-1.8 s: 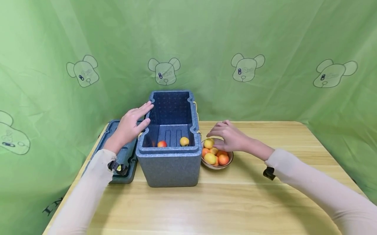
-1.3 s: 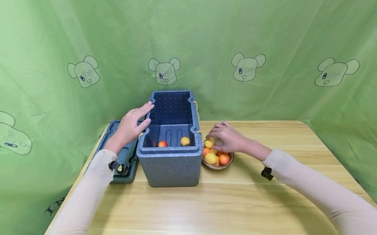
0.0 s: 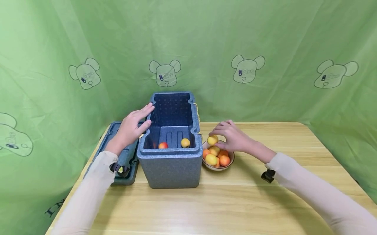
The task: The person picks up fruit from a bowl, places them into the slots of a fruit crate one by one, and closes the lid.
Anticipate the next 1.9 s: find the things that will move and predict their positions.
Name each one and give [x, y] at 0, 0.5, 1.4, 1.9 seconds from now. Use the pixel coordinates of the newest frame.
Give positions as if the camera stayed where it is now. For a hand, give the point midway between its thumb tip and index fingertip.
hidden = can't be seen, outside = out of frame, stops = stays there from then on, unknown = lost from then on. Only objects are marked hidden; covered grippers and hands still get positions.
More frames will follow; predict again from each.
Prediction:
yellow apricot: [213, 140] [217, 132] [212, 101] hidden
right hand: [221, 140] [226, 132] [222, 103] unknown

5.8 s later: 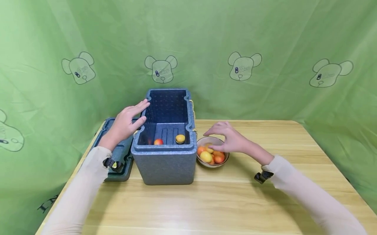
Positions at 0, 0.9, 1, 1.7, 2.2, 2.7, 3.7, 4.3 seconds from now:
yellow apricot: [206, 157] [205, 156] [205, 156] [205, 156] [207, 150] [208, 136] [207, 111] [193, 105]
right hand: [216, 142] [214, 156] [214, 156] [214, 157] [215, 150] [217, 137] [217, 113] [203, 107]

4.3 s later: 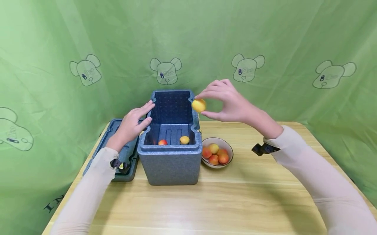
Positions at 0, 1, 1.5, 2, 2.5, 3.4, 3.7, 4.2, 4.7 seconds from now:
yellow apricot: [199, 105] [182, 114] [179, 115] [178, 143] [178, 143] hidden hidden hidden hidden
right hand: [208, 108] [190, 116] [187, 117] [187, 118] [188, 116] [212, 111] [220, 113] [224, 126] [228, 145]

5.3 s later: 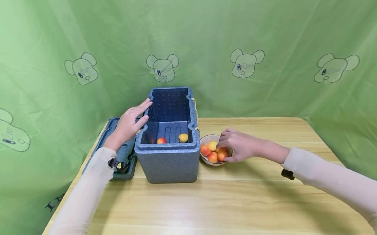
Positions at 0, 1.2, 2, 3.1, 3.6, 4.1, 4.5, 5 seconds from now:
orange-red apricot: [222, 155] [221, 155] [212, 143] [206, 109] [191, 101] [181, 102] [178, 104] [172, 109]
right hand: [230, 154] [229, 156] [221, 143] [217, 111] [203, 103] [193, 104] [189, 105] [184, 109]

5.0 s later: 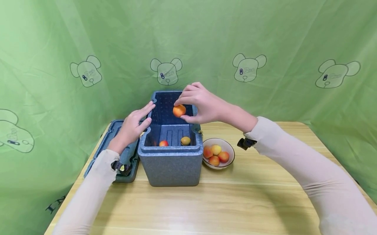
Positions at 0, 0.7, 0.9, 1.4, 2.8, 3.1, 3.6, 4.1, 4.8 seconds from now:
orange-red apricot: [179, 111] [175, 124] [163, 136] stops
right hand: [188, 112] [185, 117] [186, 117] [192, 115] [220, 140] [219, 146] [216, 152] stops

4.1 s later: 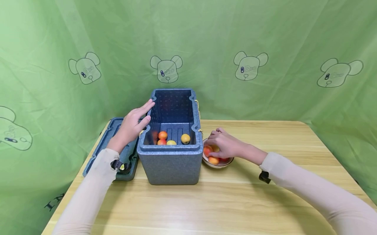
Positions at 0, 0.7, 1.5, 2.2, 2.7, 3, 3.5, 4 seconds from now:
orange-red apricot: [207, 151] [207, 150] [208, 150] [211, 140] [216, 119] [214, 104] [197, 95] [181, 100]
right hand: [215, 150] [215, 150] [214, 151] [218, 141] [224, 120] [222, 106] [206, 96] [191, 102]

